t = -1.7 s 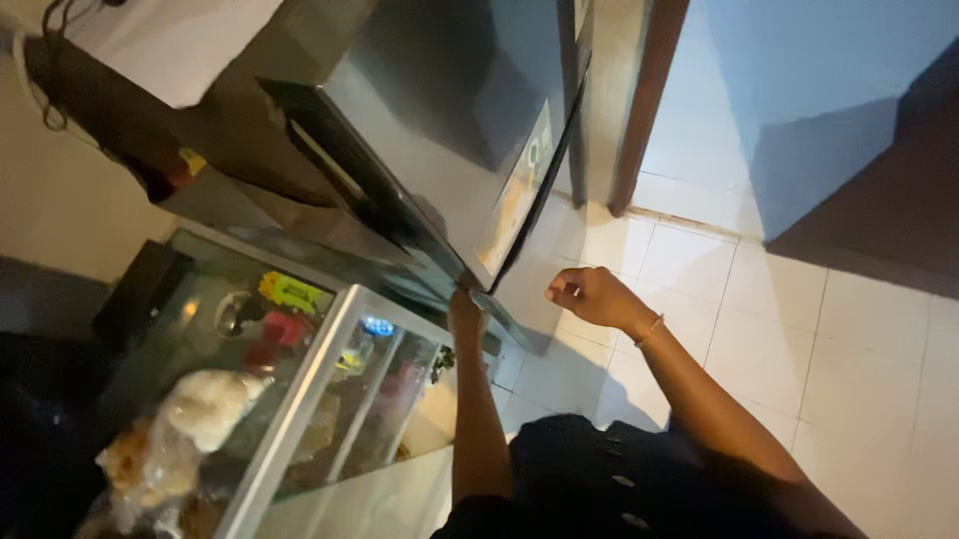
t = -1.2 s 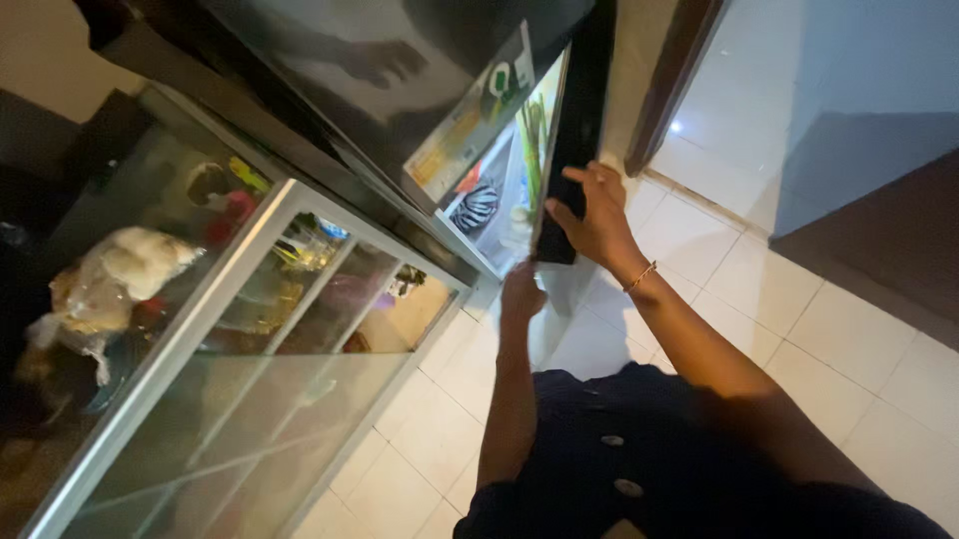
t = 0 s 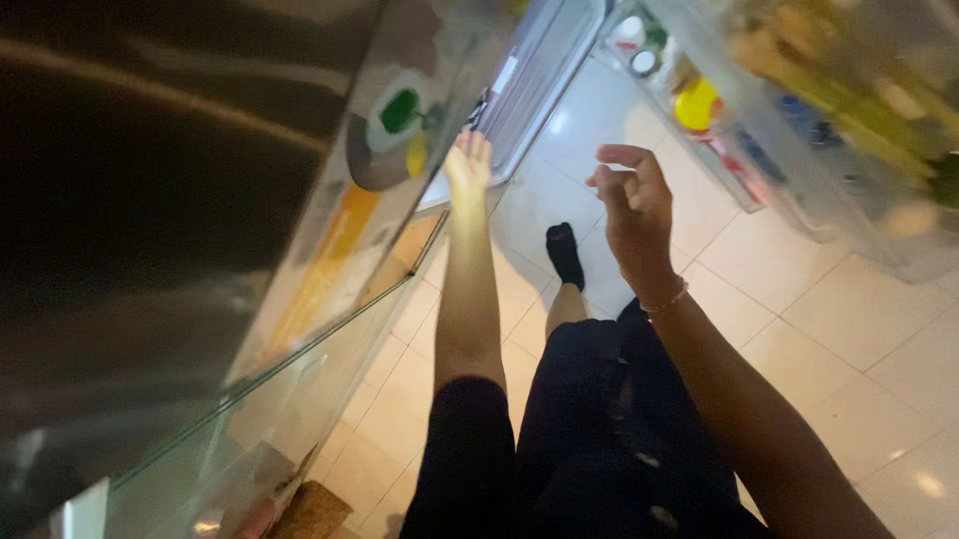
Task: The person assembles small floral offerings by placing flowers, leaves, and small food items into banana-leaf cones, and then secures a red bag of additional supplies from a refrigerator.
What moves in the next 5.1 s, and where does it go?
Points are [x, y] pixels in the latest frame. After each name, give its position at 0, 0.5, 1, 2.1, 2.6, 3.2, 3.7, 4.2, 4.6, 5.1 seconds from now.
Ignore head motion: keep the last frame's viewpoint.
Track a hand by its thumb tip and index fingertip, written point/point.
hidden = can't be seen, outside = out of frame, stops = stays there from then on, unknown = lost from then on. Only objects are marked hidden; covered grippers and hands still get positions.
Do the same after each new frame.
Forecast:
lower refrigerator door: [809, 127] [809, 127] [857, 84] outside hidden hidden hidden hidden hidden hidden
red plastic bag: hidden hidden [559, 200] outside outside outside outside outside outside outside
left hand: [443, 119]/[457, 112] [432, 124]/[445, 113] [539, 252]/[551, 246] outside outside outside outside outside outside outside
right hand: [603, 169]/[606, 154] [515, 166]/[511, 155] outside outside outside outside outside outside outside outside

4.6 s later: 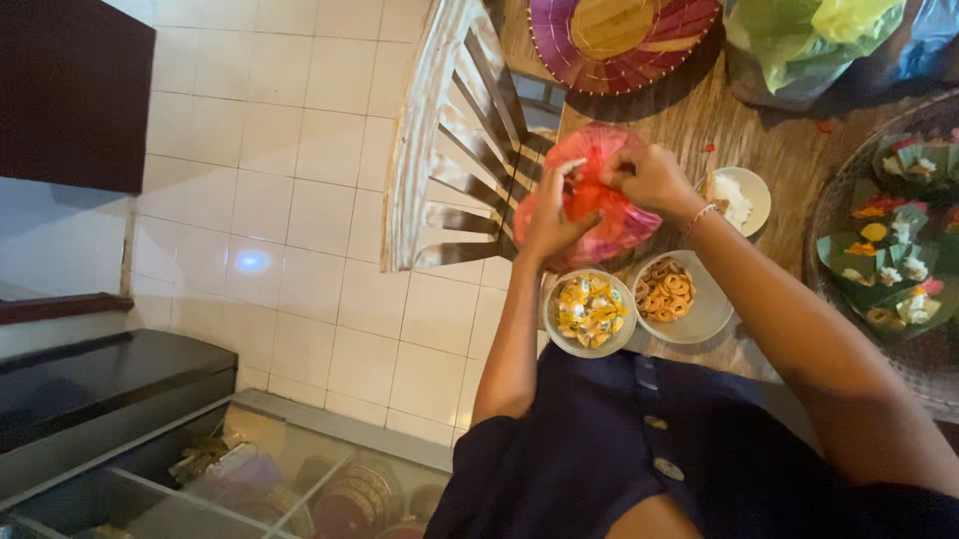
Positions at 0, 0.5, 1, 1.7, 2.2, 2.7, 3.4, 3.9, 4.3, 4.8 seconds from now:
red plastic bag: [590, 195] [595, 184] [598, 185] [598, 180] [605, 179] [610, 180] [612, 180] [614, 176] [615, 172] [621, 179]
left hand: [598, 212]/[583, 167] [591, 187]/[588, 179] [596, 185]/[592, 181] [602, 185]/[599, 179] [594, 183]/[604, 177] [604, 193]/[603, 178] [605, 195]/[591, 174] [595, 202]/[594, 160] [563, 231]/[573, 220] [596, 227]/[582, 222]
right hand: [608, 179]/[610, 174] [622, 186]/[628, 179] [617, 209]/[614, 200] [618, 186]/[634, 186] [632, 182]/[624, 170] [619, 184]/[622, 179] [650, 160]/[634, 138] [641, 171]/[626, 164] [694, 125]/[691, 105] [679, 195]/[687, 183]

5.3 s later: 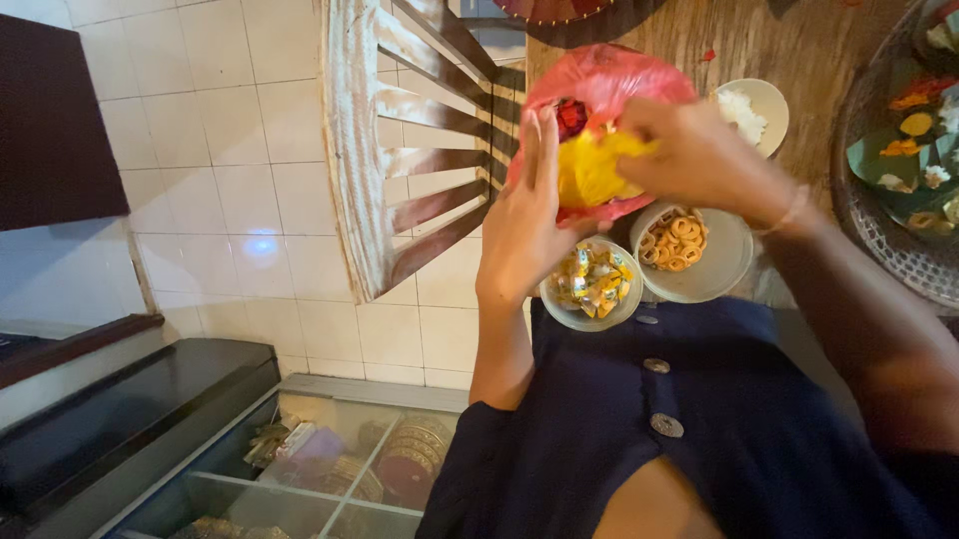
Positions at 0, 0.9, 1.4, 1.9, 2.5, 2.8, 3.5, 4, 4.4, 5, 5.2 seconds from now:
small yellow plastic bag: [596, 168] [682, 21] stops
palm-leaf flower offering: hidden hidden hidden [600, 138] [616, 139] [634, 146] [951, 193] [930, 217] [954, 157] [906, 122] [908, 122]
palm-leaf flower offering: hidden hidden hidden hidden hidden [634, 166] [943, 210] [926, 231] [940, 218] stops
left hand: [611, 224]/[540, 108] [575, 231]/[541, 147] [601, 247]/[561, 155] [591, 248]/[567, 246] [594, 242]/[544, 162] [618, 255]/[531, 160] [918, 273]/[917, 168] [909, 261]/[869, 184] outside/[922, 138] outside/[917, 136] [907, 204]/[882, 146]
right hand: [627, 159]/[638, 141] [598, 186]/[570, 171] [631, 138]/[611, 135] [602, 102]/[591, 101] [623, 105]/[646, 111] [645, 119]/[639, 111] [950, 175]/[934, 146] [908, 200]/outside [925, 132]/[925, 125] [892, 103]/[942, 64] [876, 75]/[893, 51]

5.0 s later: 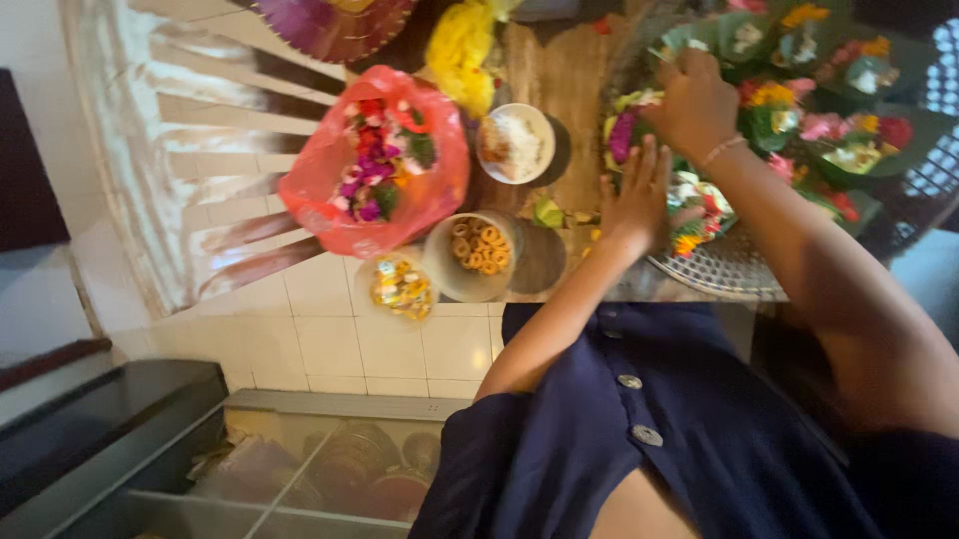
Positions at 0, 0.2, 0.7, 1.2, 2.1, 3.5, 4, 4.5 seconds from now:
red plastic bag: [375, 162] [375, 162] [386, 155] [368, 158] [376, 161] [394, 168] stops
palm-leaf flower offering: hidden hidden [419, 188] [429, 198] [424, 190] [606, 134] [771, 215] [728, 253]
palm-leaf flower offering: hidden hidden hidden hidden hidden [605, 154] [768, 230] [729, 263]
left hand: [703, 212]/[660, 143] [609, 205]/[585, 157] [357, 252]/[314, 208] [348, 258]/[280, 197] [370, 258]/[285, 188] [491, 183]/[486, 162] [746, 247]/[702, 233] [711, 272]/[686, 253]
right hand: [638, 116]/[663, 81] [569, 98]/[577, 78] [412, 207]/[397, 196] [407, 213]/[389, 202] [384, 188]/[382, 164] [616, 108]/[604, 78] [793, 213]/[793, 188] [745, 251]/[774, 246]

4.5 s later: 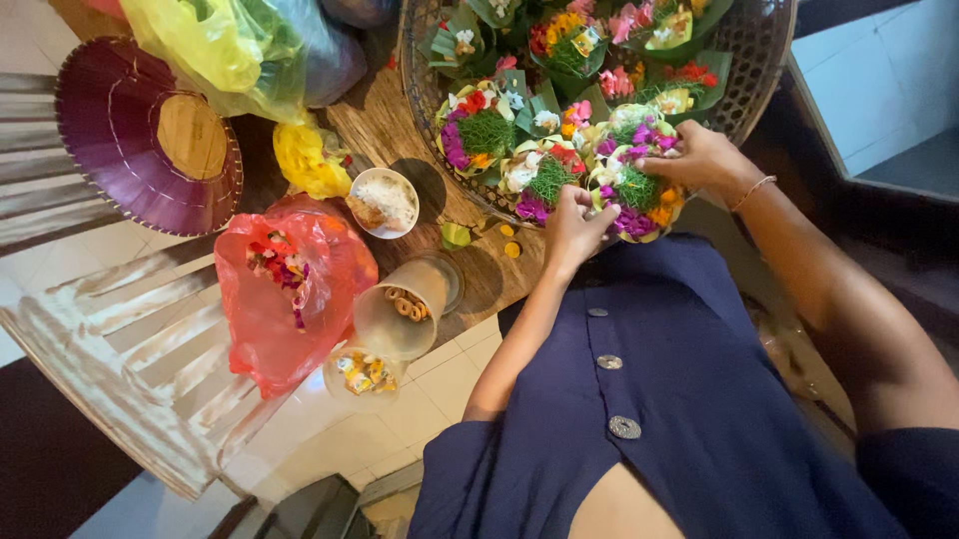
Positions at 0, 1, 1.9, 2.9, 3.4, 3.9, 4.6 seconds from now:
red plastic bag: [294, 292] [294, 292] [306, 268] [273, 299] [262, 293] [255, 302] [222, 323]
palm-leaf flower offering: [632, 177] [574, 89] [588, 80] stops
palm-leaf flower offering: [632, 189] [637, 152] stops
palm-leaf flower offering: hidden hidden [330, 273] [378, 218] [382, 194] [351, 205] [474, 95]
left hand: [616, 209]/[589, 203] [556, 103]/[548, 128] [277, 339]/[234, 325] [273, 350]/[208, 323] [277, 358]/[213, 322] [269, 353]/[201, 331] [329, 265]/[273, 235]
right hand: [642, 168]/[675, 142] [577, 61]/[599, 50] [309, 260]/[304, 262] [349, 207]/[360, 179] [357, 175]/[358, 159] [315, 203]/[316, 192] [459, 106]/[467, 98]

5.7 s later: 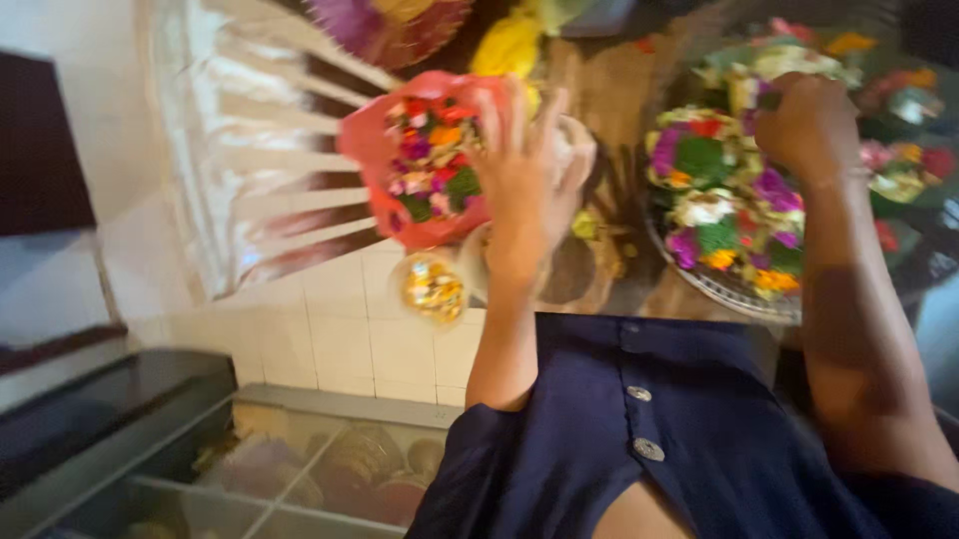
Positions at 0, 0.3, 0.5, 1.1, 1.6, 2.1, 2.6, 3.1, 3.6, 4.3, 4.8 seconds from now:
red plastic bag: [427, 157] [423, 157] [430, 157] [424, 150] [435, 148] [453, 165] [441, 172] stops
palm-leaf flower offering: [447, 180] [447, 180] [474, 179] [475, 179] [473, 169] [456, 171] [582, 169] [735, 66] [751, 54] [806, 16] [826, 0]
palm-leaf flower offering: hidden hidden hidden hidden hidden [464, 186] [582, 187] [724, 87] [731, 82] stops
left hand: [583, 156]/[560, 93] [396, 182]/[372, 138] [406, 201]/[363, 152] [393, 211]/[364, 152] [399, 212]/[359, 148] [395, 229]/[359, 163] [549, 182]/[501, 115] [703, 83]/[672, 73] [716, 79]/[672, 57] [770, 40]/[750, 15] [729, 56]/[703, 17]
right hand: [750, 99]/[757, 88] [465, 135]/[454, 123] [455, 122]/[458, 116] [453, 109]/[464, 103] [461, 94]/[460, 104] [488, 157]/[494, 144] [636, 147]/[646, 144] [769, 67]/[787, 62] [775, 76]/[799, 76] [813, 52]/[832, 55] [820, 33]/[839, 9]

